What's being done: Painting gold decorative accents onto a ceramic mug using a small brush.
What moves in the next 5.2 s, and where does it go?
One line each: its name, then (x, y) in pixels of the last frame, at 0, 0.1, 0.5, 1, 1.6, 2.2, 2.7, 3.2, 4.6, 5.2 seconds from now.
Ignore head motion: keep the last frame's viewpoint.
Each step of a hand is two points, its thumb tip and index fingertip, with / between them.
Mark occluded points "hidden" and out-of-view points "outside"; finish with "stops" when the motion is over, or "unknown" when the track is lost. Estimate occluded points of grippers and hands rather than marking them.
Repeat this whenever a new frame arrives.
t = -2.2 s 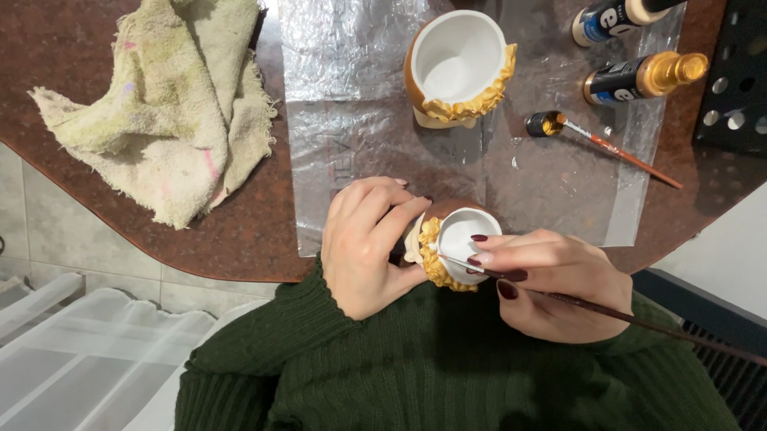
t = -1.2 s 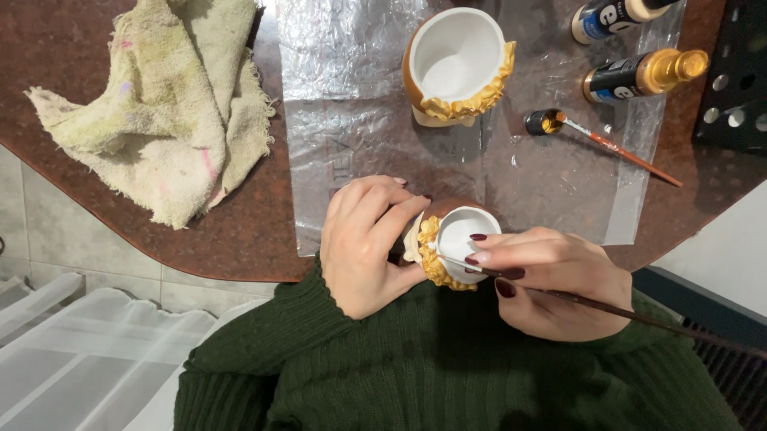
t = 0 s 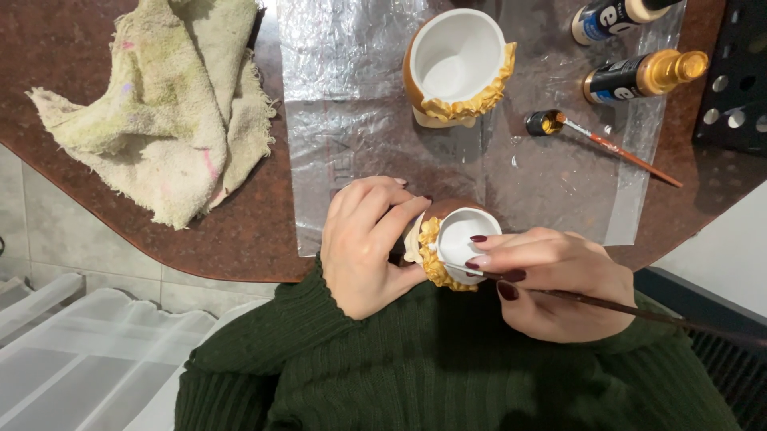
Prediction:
small face-shaped ceramic mug with gold flower crown: (446, 243) (446, 242) (446, 243) (446, 244) (446, 244) (410, 256) (432, 249) stops
long thin dark maroon paintbrush: (611, 306) (607, 306) (611, 307) (610, 305) (626, 307) outside outside outside (588, 359) (593, 362)
left hand: (434, 256)/(423, 201) (436, 254)/(423, 201) (434, 256)/(423, 201) (434, 256)/(423, 201) (431, 255)/(423, 201) (382, 269)/(406, 185) (405, 256)/(452, 203) (403, 252)/(446, 201) (397, 255)/(438, 201) (397, 257)/(440, 201)
right hand: (498, 277)/(498, 268) (497, 274)/(503, 267) (495, 276)/(501, 267) (498, 281)/(501, 270) (513, 283)/(522, 280) (765, 236)/outside outside outside (466, 296)/(493, 270) (476, 286)/(508, 277)

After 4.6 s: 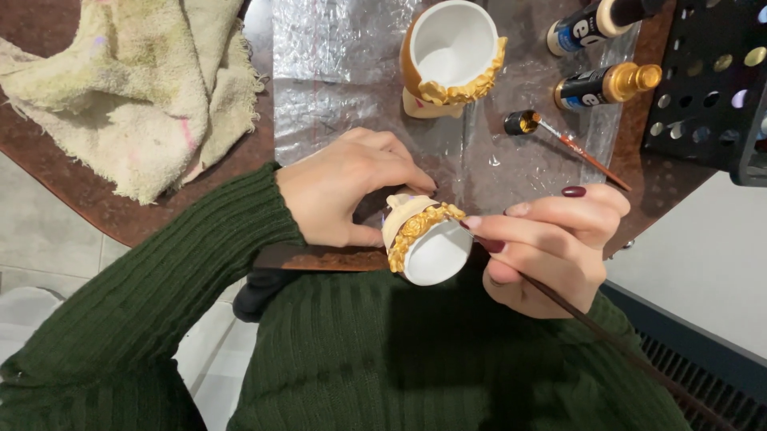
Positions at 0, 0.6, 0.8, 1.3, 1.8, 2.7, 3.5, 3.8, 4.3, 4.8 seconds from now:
long thin dark maroon paintbrush: (587, 321) (589, 324) (583, 319) (587, 314) (583, 321) (597, 293) (587, 315) (589, 309) (596, 301) (613, 265)
right hand: (477, 267)/(490, 249) (485, 258)/(503, 256) (475, 261)/(496, 251) (482, 261)/(496, 249) (481, 270)/(496, 261) (497, 248)/(490, 226) (481, 261)/(497, 255) (482, 257)/(497, 260) (489, 245)/(489, 231) (534, 254)/(526, 226)

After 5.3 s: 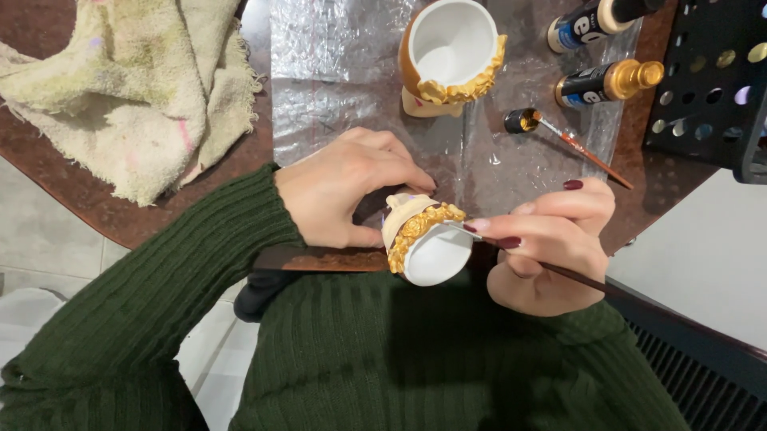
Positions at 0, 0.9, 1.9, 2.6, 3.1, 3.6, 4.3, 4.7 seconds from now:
small face-shaped ceramic mug with gold flower crown: (423, 236) (423, 237) (422, 237) (421, 237) (419, 230) (429, 217) (445, 229) (443, 229)
long thin dark maroon paintbrush: (602, 287) (580, 322) (577, 319) (572, 318) outside outside (606, 268) (578, 289)
left hand: (382, 241)/(428, 186) (387, 243)/(429, 189) (386, 241)/(428, 187) (383, 242)/(425, 188) (394, 242)/(414, 178) (412, 234)/(412, 154) (417, 244)/(420, 172) (412, 246)/(416, 180)
right hand: (506, 244)/(484, 227) (486, 257)/(492, 258) (486, 248)/(494, 268) (481, 259)/(499, 279) outside (743, 37)/(733, 49) (542, 252)/(555, 238) (506, 250)/(539, 251)

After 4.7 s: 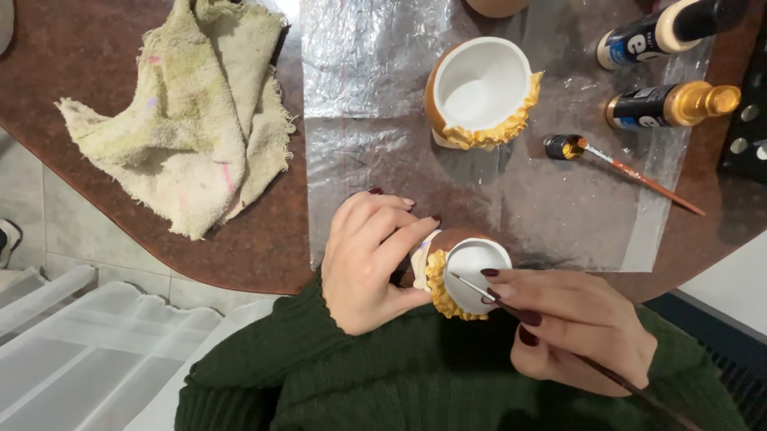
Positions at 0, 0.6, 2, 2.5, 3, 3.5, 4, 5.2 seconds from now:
small face-shaped ceramic mug with gold flower crown: (459, 272) (457, 273) (457, 274) (457, 273) (451, 260) stops
long thin dark maroon paintbrush: (590, 362) (585, 368) (585, 371) (618, 341) (615, 378) (611, 386) stops
left hand: (429, 285)/(429, 224) (437, 286)/(430, 229) (433, 285)/(431, 230) (438, 282)/(431, 230) (418, 253)/(413, 214) stops
right hand: (517, 306)/(549, 313) (505, 311)/(532, 312) (490, 319)/(523, 317) (533, 330)/(556, 326) (523, 340)/(543, 328) (505, 326)/(525, 328) (502, 325)/(518, 321) (500, 321)/(520, 327)

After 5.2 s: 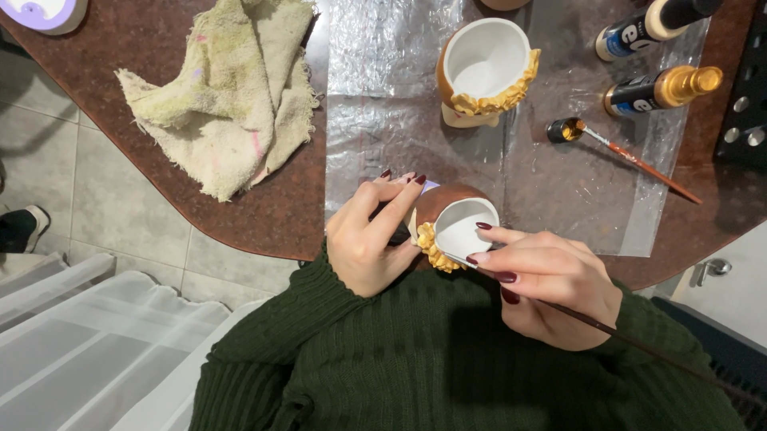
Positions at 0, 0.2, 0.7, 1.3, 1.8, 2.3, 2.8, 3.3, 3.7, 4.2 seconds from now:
small face-shaped ceramic mug with gold flower crown: (451, 225) (451, 225) (451, 225) (451, 225) (452, 226) (452, 226) (452, 225) (453, 225) (451, 222) (438, 207)
long thin dark maroon paintbrush: (597, 324) (599, 323) (597, 323) (601, 323) (606, 322) (610, 321) (606, 322) (614, 322) (665, 316) (742, 297)
right hand: (498, 278)/(515, 273) (502, 281)/(516, 274) (498, 279)/(514, 270) (502, 282)/(513, 277) (504, 284)/(515, 278) (511, 282)/(522, 278) (511, 281)/(524, 276) (511, 289)/(525, 280) (602, 303)/(621, 281) (700, 283)/(730, 265)

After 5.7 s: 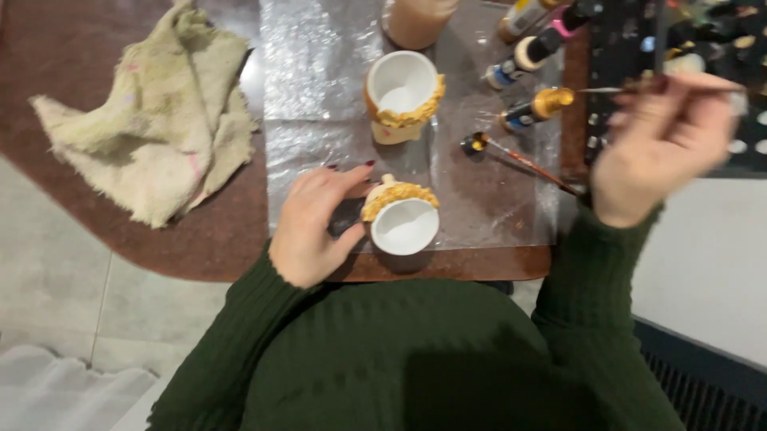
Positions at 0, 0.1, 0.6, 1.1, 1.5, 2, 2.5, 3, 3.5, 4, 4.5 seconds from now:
long thin dark maroon paintbrush: (677, 91) (692, 115) (536, 186) (520, 205) (503, 191) (498, 189) (497, 187) (501, 189) (505, 219) (502, 218) (507, 224)
right hand: (667, 79)/(657, 89) (700, 108)/(682, 106) (462, 201)/(473, 193) (446, 207)/(462, 202) (439, 201)/(451, 196) (435, 203)/(445, 195) (430, 199)/(441, 194) (431, 201)/(444, 198) (427, 217)/(443, 212) (428, 215)/(444, 210) (433, 213)/(450, 208)

